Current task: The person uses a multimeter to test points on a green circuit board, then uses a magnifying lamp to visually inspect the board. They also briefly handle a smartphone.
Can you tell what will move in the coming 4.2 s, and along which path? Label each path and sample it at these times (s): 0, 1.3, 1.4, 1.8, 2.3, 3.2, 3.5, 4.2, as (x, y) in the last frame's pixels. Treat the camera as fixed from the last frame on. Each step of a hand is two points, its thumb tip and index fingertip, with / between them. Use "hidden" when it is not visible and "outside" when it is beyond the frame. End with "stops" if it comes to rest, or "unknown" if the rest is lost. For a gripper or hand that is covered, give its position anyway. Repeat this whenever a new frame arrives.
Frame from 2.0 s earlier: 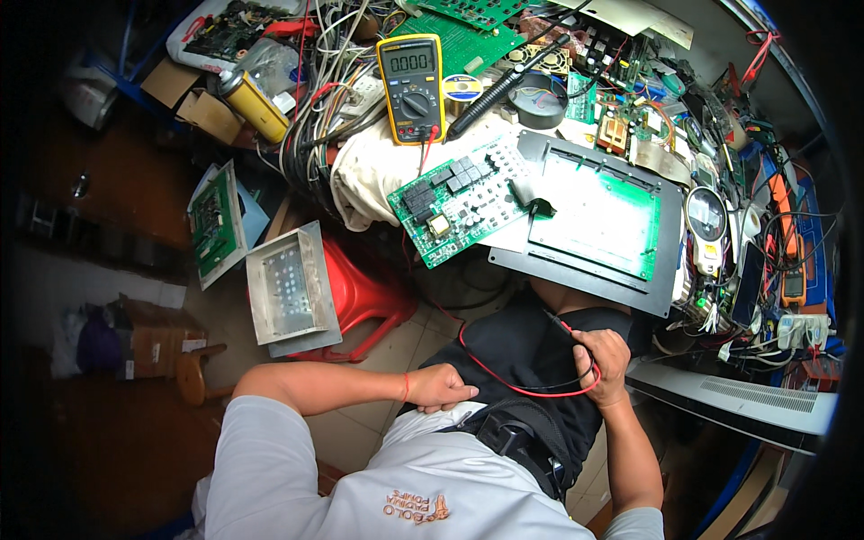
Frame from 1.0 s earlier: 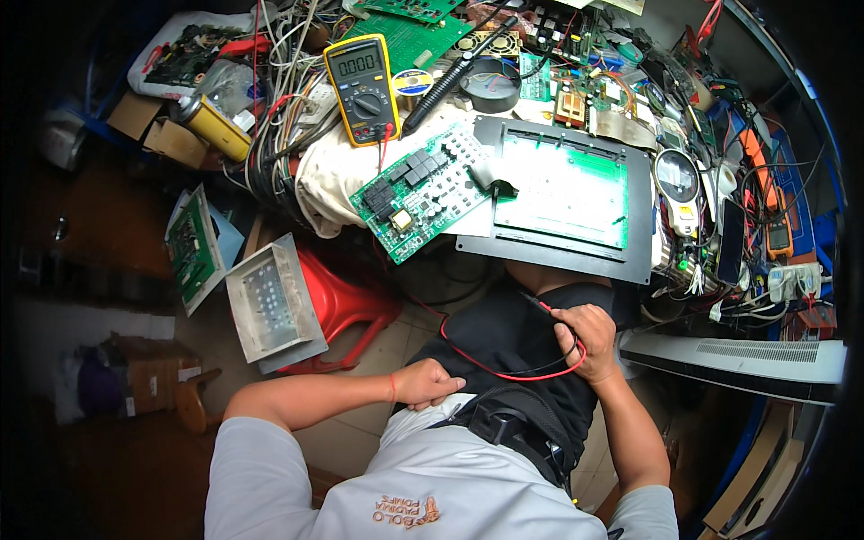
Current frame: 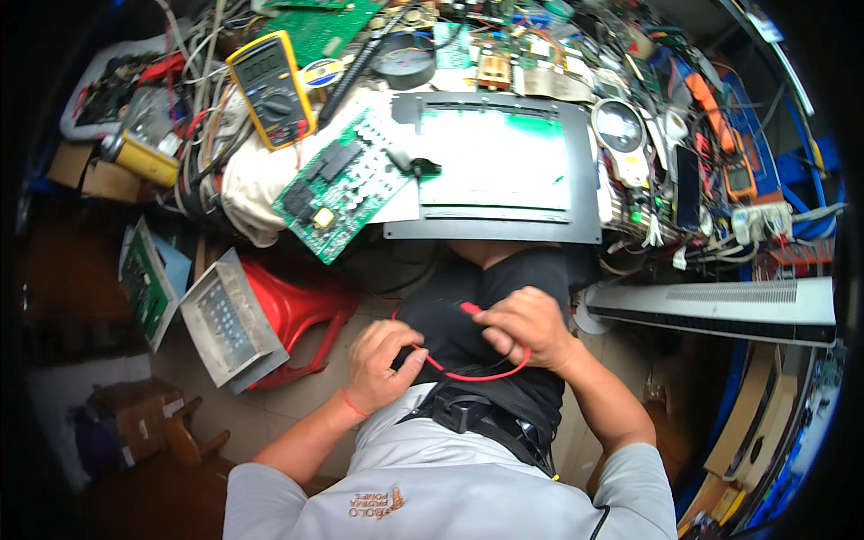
red and black multimeter probes with leads: (481, 315) (419, 372) stops
white handheld magnifying glass: (621, 139) (629, 132) (639, 128) (376, 251) (322, 266) (317, 272) (316, 271) (323, 264)
left hand: (423, 353)/(417, 341) (427, 362)/(415, 371) stops
right hand: (486, 332)/(482, 319) (625, 155)/(658, 139) (633, 150)/(669, 133) (418, 297)/(429, 222) (376, 313)/(375, 234) (374, 320)/(374, 237) (372, 320)/(374, 237) (371, 312)/(376, 234)

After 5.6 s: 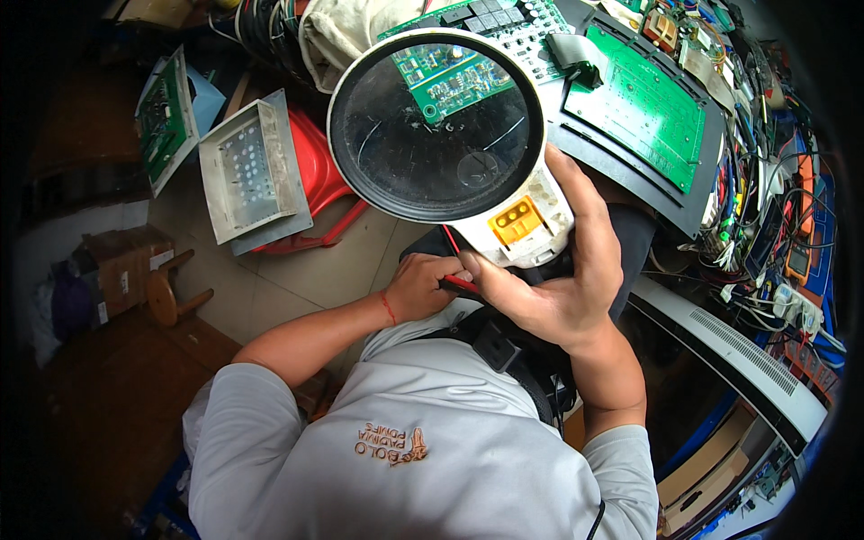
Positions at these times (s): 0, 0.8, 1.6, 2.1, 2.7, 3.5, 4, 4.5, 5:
red and black multimeter probes with leads: (456, 283) (458, 284) (458, 283) (458, 282) (458, 282) (458, 283) (445, 284) (436, 278) (436, 277)
white handheld magnifying glass: (452, 148) (451, 140) (449, 141) (451, 140) (452, 133) (557, 107) (613, 99) (765, 181) (743, 172)
left hand: (463, 280)/(462, 274) (467, 282)/(461, 279) (468, 279)/(461, 277) (467, 280)/(461, 277) (468, 280)/(459, 277) (468, 279)/(461, 277) (461, 275)/(451, 279) (458, 271)/(434, 279) (459, 271)/(438, 278)
right hand: (472, 257)/(544, 142) (466, 232)/(528, 131) (467, 229)/(527, 131) (466, 233)/(531, 131) (464, 231)/(533, 125) unknown

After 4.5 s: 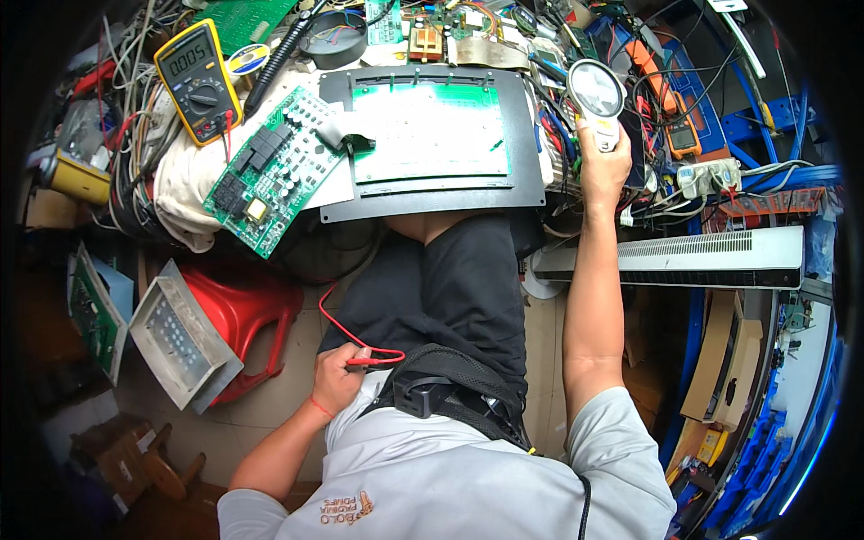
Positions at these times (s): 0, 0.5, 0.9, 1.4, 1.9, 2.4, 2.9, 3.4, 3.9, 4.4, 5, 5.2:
red and black multimeter probes with leads: (360, 362) (360, 361) (372, 356) (322, 356) (204, 327) (209, 289) (164, 150) (209, 130) (270, 94) (261, 83) stops
white handheld magnifying glass: (597, 100) (578, 107) stops
left hand: (369, 349)/(354, 365) (370, 348)/(357, 363) (374, 349)/(367, 356) (316, 331)/(316, 321) (188, 294)/(217, 276) (198, 254)/(216, 240) (160, 142)/(160, 137) (195, 99)/(199, 90) (292, 43)/(300, 36) (141, 72)/(148, 52) (160, 139)/(160, 123) (161, 142)/(161, 123)
right hand: (576, 119)/(611, 119) (565, 123)/(601, 122) (574, 133)/(606, 127) (579, 132)/(609, 126) (590, 183)/(605, 164) (488, 247)/(483, 241) (485, 245)/(480, 238) stops

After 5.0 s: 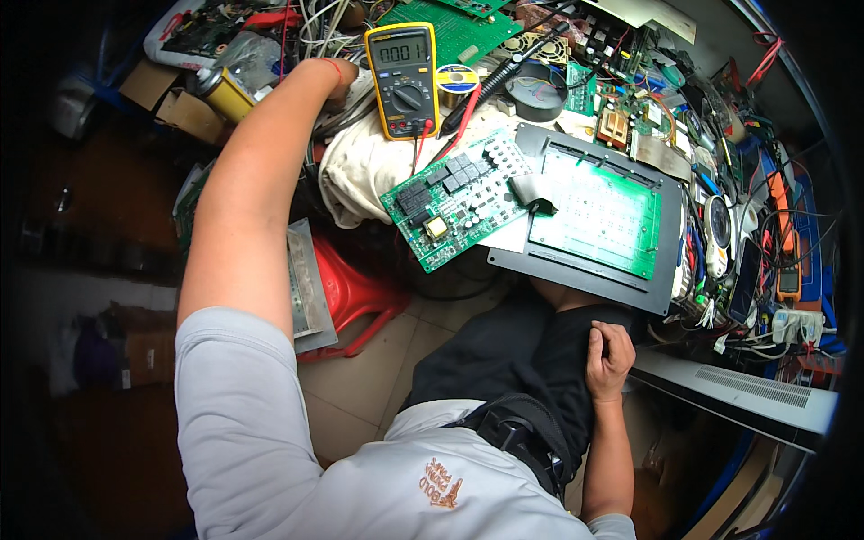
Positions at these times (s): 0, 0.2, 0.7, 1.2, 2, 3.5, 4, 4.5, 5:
white handheld magnifying glass: (717, 232) (717, 232) (717, 232) (717, 232) (717, 232) (726, 207) (461, 237) (466, 187) (508, 171)
green circuit board with relays and yellow transformer: (458, 200) (458, 200) (458, 200) (458, 200) (459, 196) (477, 166) (477, 125) (499, 116) (528, 117)
left hand: (334, 106)/(336, 91) (334, 110)/(337, 92) (335, 107)/(341, 84) (374, 180)/(351, 141) (432, 254)/(369, 174) (416, 253)/(386, 124) (445, 222)/(362, 93) (457, 231)/(343, 71) (467, 239)/(346, 73)
right hand: (594, 329)/(597, 324) (596, 328)/(598, 325) (595, 327)/(597, 323) (592, 324)/(594, 320) (597, 330)/(601, 319) (690, 274)/(728, 236) (532, 335)/(552, 233) (518, 293)/(524, 200) (536, 274)/(573, 195)

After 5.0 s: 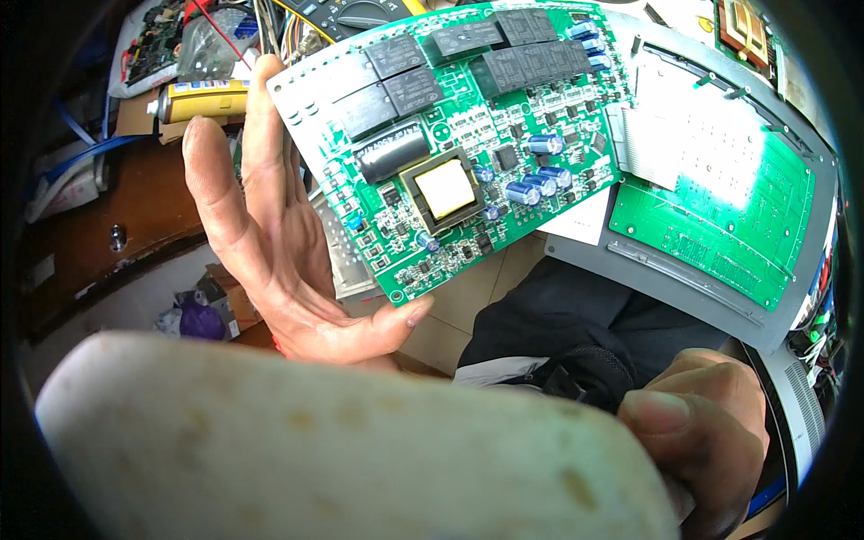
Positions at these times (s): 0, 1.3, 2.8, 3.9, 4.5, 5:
white handheld magnifying glass: (358, 452) (388, 524) (374, 511) (385, 521) (385, 522) (383, 514)
green circuit board with relays and yellow transformer: (456, 142) (470, 158) (463, 155) hidden (462, 152) (466, 153)
left hand: (460, 310)/(163, 133) (463, 298)/(148, 114) (476, 296)/(177, 110) unknown
right hand: (509, 470)/(643, 385) (516, 503)/(640, 445) (555, 480)/(635, 421) (514, 502)/(643, 447) (512, 504)/(620, 445) (544, 493)/(647, 432)

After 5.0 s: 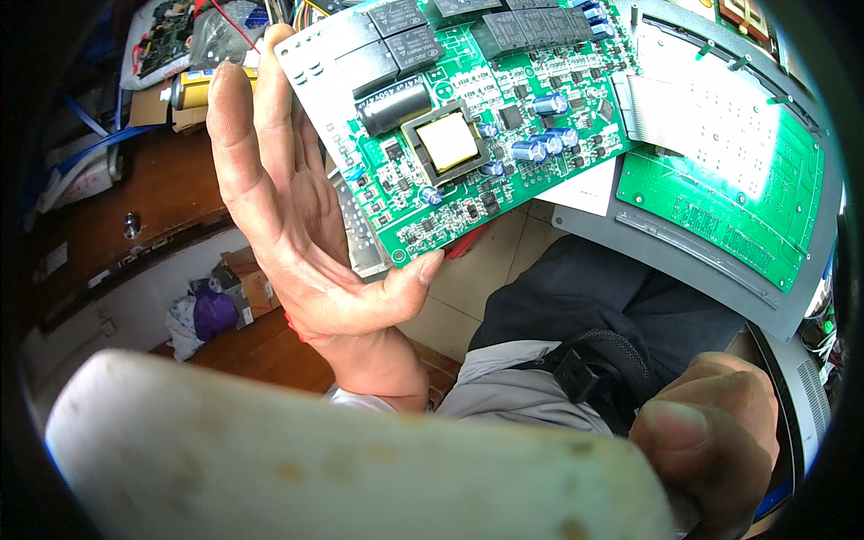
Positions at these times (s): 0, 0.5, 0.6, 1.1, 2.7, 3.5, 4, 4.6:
white handheld magnifying glass: (354, 466) (367, 462) (373, 461) (376, 456) (355, 473) (351, 477) (350, 476) (352, 470)
right hand: (548, 470)/(662, 393) (542, 489)/(664, 403) (526, 487)/(659, 388) (522, 492)/(687, 369) (511, 502)/(611, 415) (599, 480)/(664, 422) stops

